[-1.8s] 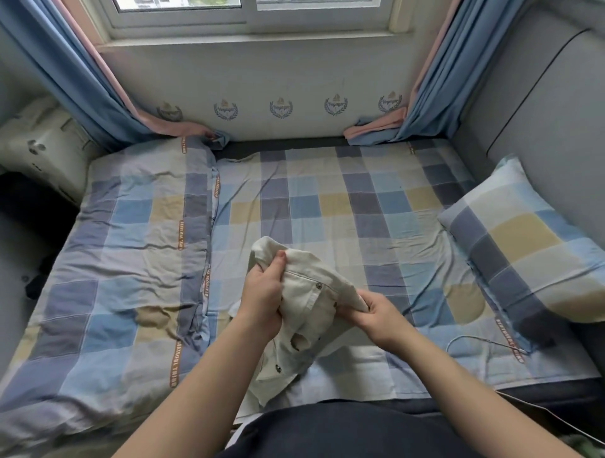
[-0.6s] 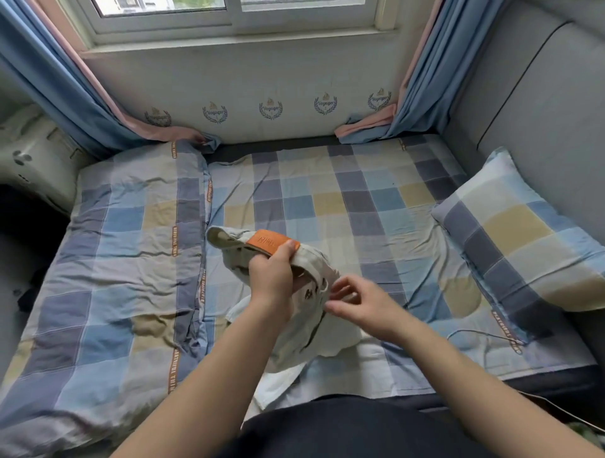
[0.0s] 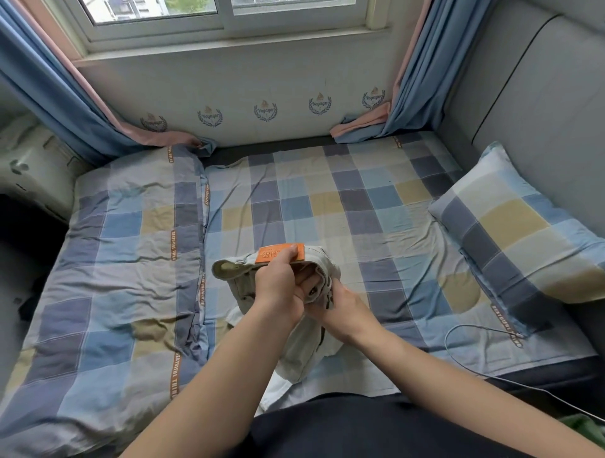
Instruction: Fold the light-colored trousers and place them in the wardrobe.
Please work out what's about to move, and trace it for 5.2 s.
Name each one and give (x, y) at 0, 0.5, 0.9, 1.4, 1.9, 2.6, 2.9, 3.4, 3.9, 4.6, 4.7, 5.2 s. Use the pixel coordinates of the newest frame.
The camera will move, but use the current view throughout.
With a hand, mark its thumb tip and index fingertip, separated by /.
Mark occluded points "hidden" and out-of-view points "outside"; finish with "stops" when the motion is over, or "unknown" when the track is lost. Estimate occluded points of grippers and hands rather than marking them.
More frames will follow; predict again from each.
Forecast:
light-colored trousers: (298, 316) (316, 327) (331, 335) (311, 287) (282, 197) outside outside outside outside hidden hidden hidden
left hand: (301, 249)/(305, 253) (296, 280)/(299, 294) (315, 288)/(312, 278) (247, 231)/(253, 227) (120, 133)/(134, 137) outside unknown
right hand: (300, 298)/(314, 285) (362, 273)/(347, 270) (338, 255)/(330, 265) (378, 204)/(373, 210) (430, 67)/(416, 76) outside unknown

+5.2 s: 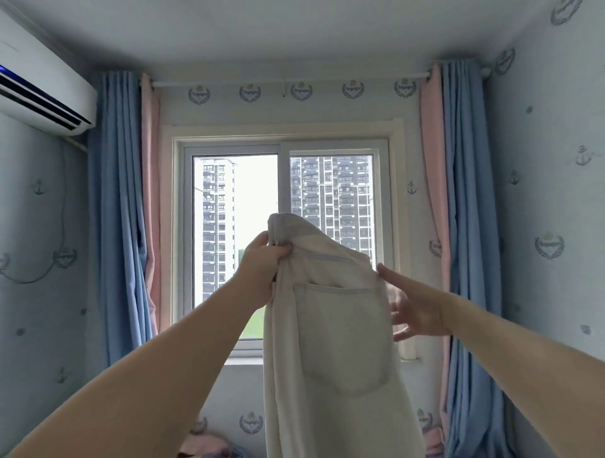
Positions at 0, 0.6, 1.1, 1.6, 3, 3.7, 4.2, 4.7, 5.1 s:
light-colored trousers: (333, 345) (197, 379) outside hidden outside outside outside outside outside
left hand: (290, 250)/(293, 237) (114, 240)/(119, 228) outside unknown
right hand: (370, 268)/(362, 287) (238, 222)/(249, 233) outside unknown

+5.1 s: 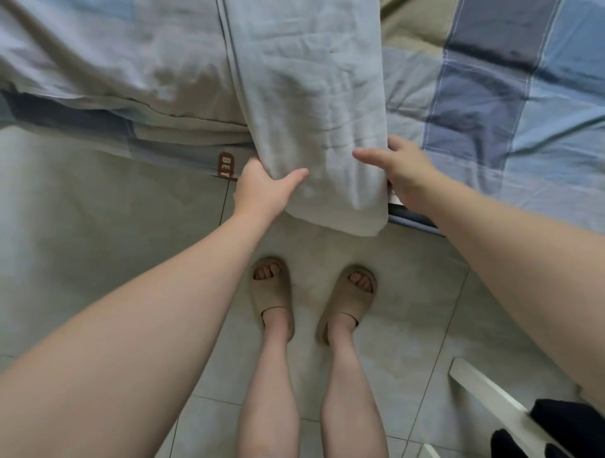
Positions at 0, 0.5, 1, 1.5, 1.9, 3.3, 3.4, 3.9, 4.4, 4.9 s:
light-colored trousers: (312, 109) (316, 145) (322, 129) (351, 102) hidden outside outside outside outside outside
left hand: (306, 170)/(280, 163) (295, 276)/(287, 261) (253, 451)/(255, 417) outside unknown
right hand: (353, 156)/(356, 146) (357, 261)/(361, 252) outside/(479, 442) outside unknown

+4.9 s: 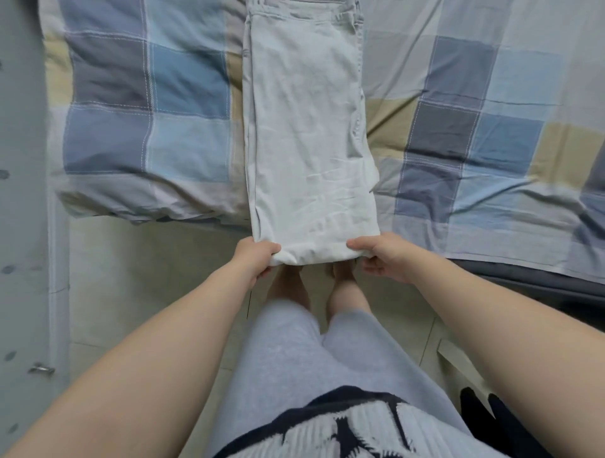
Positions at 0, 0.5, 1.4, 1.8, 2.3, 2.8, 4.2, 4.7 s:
light-colored trousers: (310, 137) (308, 132) (312, 100) (308, 105) (310, 131) (325, 191) outside outside
left hand: (277, 248)/(273, 244) (266, 215)/(241, 204) (300, 146)/(297, 121) (281, 112)/(243, 105) (285, 130)/(280, 152) (269, 190)/(272, 196) unknown
right hand: (347, 247)/(350, 245) (361, 210)/(364, 215) (339, 135)/(340, 133) (351, 123)/(360, 133) (345, 126)/(341, 145) (373, 181)/(366, 187) outside outside

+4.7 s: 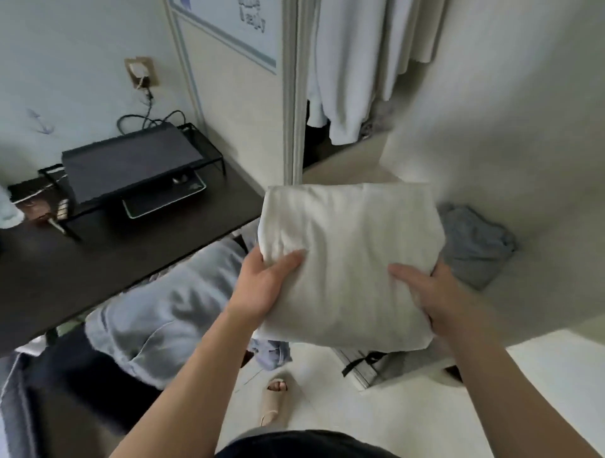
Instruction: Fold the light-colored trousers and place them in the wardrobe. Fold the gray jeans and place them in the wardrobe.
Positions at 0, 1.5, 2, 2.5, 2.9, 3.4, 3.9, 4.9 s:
light-colored trousers: (348, 266) (471, 231) (467, 239) (462, 242) (462, 242) (462, 242) (462, 242) hidden
gray jeans: (170, 312) (170, 312) (170, 312) (170, 312) (170, 312) (170, 312) (170, 312) (123, 384)
left hand: (301, 253)/(296, 246) (450, 217)/(441, 209) (458, 232)/(464, 219) (437, 247)/(436, 239) (399, 238)/(396, 237) (356, 245)/(356, 236) (218, 298)/(194, 272) (2, 333)/(24, 316)
right hand: (387, 268)/(397, 250) (500, 241)/(525, 248) (470, 243)/(489, 237) (446, 250)/(459, 249) (421, 235)/(426, 229) (380, 241)/(375, 236) (279, 281)/(278, 252) (89, 274)/(35, 219)

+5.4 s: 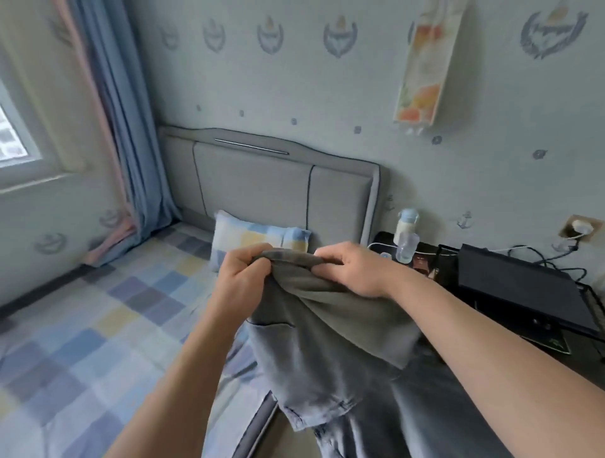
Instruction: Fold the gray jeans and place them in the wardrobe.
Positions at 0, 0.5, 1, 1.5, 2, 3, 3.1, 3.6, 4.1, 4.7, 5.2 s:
gray jeans: (345, 354) (95, 269) (69, 274) (88, 313) (60, 352) (8, 376) (2, 390) outside outside outside outside
left hand: (265, 271)/(282, 274) (21, 176)/(49, 170) outside (101, 306)/(53, 314) (16, 358)/(13, 350) (13, 367)/outside outside outside outside outside outside
right hand: (311, 269)/(312, 282) (148, 237)/(139, 229) (100, 249)/(109, 243) (55, 296)/(51, 294) (51, 303)/(41, 312) (6, 354)/outside (5, 343)/outside (16, 448)/outside outside/(6, 392) outside (45, 418)/(46, 421)

